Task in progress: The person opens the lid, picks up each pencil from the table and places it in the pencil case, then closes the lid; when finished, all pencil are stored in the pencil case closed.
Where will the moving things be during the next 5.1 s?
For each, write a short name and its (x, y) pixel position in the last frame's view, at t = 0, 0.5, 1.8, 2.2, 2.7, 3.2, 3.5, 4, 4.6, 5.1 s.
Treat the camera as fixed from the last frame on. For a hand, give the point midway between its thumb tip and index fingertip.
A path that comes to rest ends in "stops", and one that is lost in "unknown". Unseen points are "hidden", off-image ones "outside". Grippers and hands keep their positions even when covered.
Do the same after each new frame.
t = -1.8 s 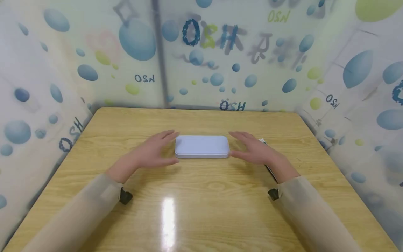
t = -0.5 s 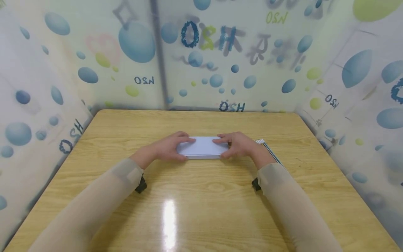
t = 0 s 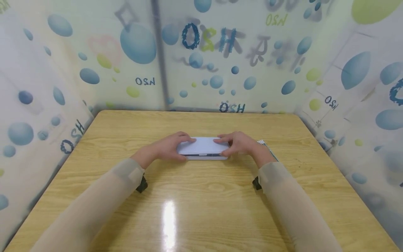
pale lavender hinged pencil case: (203, 148) (202, 148) (202, 147) (202, 145) stops
left hand: (188, 150) (182, 152) (176, 137) (177, 131) (177, 124) (175, 121) (176, 124) (175, 127) (175, 130) (176, 131)
right hand: (214, 148) (214, 149) (224, 152) (220, 153) stops

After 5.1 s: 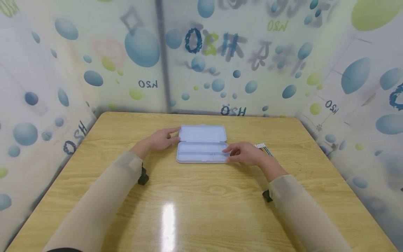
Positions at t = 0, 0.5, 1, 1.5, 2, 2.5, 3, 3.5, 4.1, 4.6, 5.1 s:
teal striped pencil: (271, 155) (271, 155) (271, 155) (271, 155) (271, 155) (271, 155) (271, 155) (271, 155) (285, 165) (284, 164) (283, 161)
left hand: (177, 133) (179, 147) (180, 150) stops
right hand: (221, 157) (221, 157) (221, 157) (221, 157) (226, 153) (259, 147) (272, 156) (272, 156) (273, 155) (273, 156) (278, 156)

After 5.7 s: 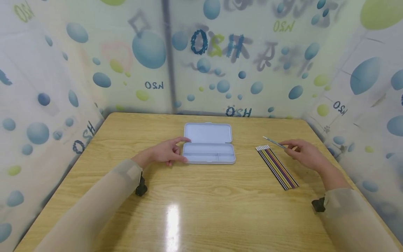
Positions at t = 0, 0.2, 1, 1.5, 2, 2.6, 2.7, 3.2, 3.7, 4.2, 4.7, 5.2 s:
teal striped pencil: (287, 149) (282, 149) (254, 143) (231, 143) (217, 145) (211, 149) (210, 149) stops
right hand: (278, 147) (271, 146) (240, 141) (220, 143) (212, 147) (205, 149) (204, 149) (204, 150) (209, 147) (234, 147) (265, 153) (277, 158)

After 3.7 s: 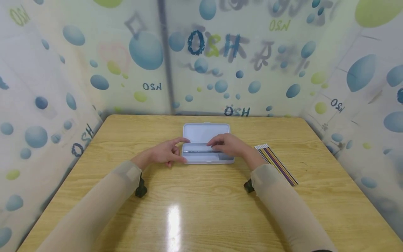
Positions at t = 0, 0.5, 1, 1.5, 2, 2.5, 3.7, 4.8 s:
black striped pencil: (281, 164) (281, 164) (281, 164) (281, 164) (281, 164) (283, 162) (286, 158) (273, 145)
right hand: (207, 147) (233, 146) (263, 152) (276, 156) (276, 157) (276, 156) (277, 154) (264, 144)

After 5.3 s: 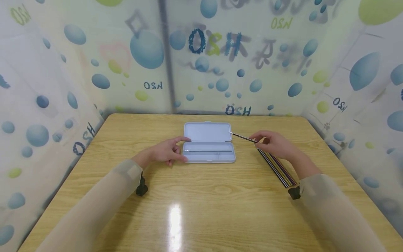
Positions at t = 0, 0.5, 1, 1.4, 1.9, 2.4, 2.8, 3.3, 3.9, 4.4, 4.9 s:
black striped pencil: (258, 143) (238, 142) (218, 145) (212, 146) (211, 147) stops
right hand: (249, 143) (232, 143) (214, 145) (208, 146) (207, 148) (211, 147) (227, 145) (254, 148) (275, 153) (275, 158) (277, 157)

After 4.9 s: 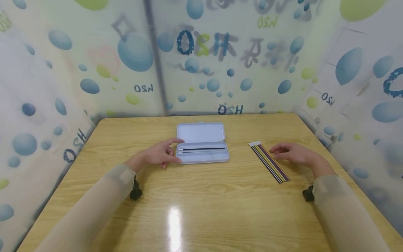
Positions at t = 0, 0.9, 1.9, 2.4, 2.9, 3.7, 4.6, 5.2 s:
yellow striped pencil: (275, 160) (279, 157) (279, 149) (270, 143) (253, 140) (222, 143) (203, 148) (201, 148)
right hand: (269, 154) (271, 153) (272, 147) (260, 141) (245, 140) (218, 144) (199, 149) (203, 148)

